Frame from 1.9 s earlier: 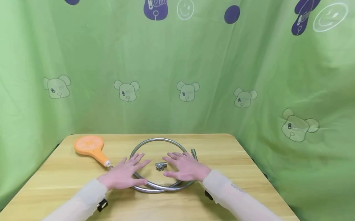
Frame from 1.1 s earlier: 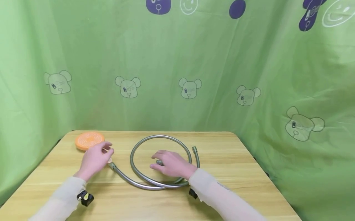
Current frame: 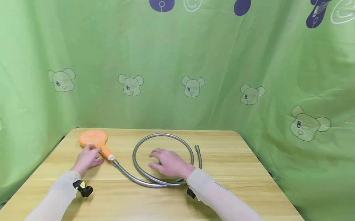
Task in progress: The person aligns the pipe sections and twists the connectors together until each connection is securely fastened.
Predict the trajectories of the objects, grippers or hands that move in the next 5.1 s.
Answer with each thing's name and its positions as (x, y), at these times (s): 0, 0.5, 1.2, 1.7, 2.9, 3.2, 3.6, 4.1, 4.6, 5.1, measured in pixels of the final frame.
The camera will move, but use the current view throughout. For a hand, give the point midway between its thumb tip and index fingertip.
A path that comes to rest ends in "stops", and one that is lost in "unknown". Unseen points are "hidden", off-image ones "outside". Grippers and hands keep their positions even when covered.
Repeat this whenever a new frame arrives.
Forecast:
left hand: (108, 146) (110, 145) (116, 144) stops
right hand: (158, 160) (155, 161) (151, 162) (139, 165) (129, 170) (131, 174) stops

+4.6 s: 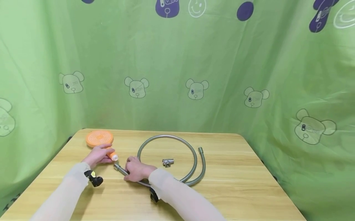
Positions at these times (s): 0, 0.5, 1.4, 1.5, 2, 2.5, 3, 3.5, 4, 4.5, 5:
orange shower head: (101, 141) (101, 140) (97, 138) (96, 137) (96, 135) (95, 135) (93, 133) (95, 132) stops
left hand: (122, 147) (123, 147) (119, 144) (119, 144) (120, 142) (119, 142) (119, 141) (120, 140) stops
right hand: (136, 177) (136, 176) (134, 176) (134, 176) (134, 172) (133, 169) (130, 164) (130, 161) (130, 162) (130, 160) (127, 158)

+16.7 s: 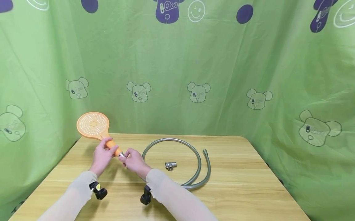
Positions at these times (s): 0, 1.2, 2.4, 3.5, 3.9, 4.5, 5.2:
orange shower head: (97, 130) (98, 133) (102, 141) (103, 145) stops
left hand: (125, 141) (125, 143) (126, 149) (127, 151) (127, 153) (131, 151) (143, 148)
right hand: (131, 158) (132, 159) (139, 158) (144, 156) (145, 155) (150, 156) (164, 153)

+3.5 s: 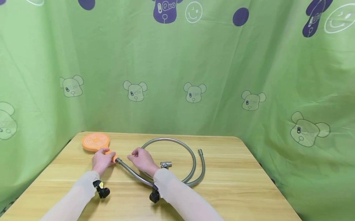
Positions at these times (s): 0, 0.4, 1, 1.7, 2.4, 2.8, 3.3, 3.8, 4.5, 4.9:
left hand: (122, 151) (122, 152) (127, 150) (139, 148) (149, 149) (152, 151) (156, 152) (163, 155) (169, 159) (172, 162)
right hand: (139, 155) (141, 155) (146, 155) (160, 152) (173, 151) (181, 151) (190, 151) (198, 152) (207, 155) (210, 155)

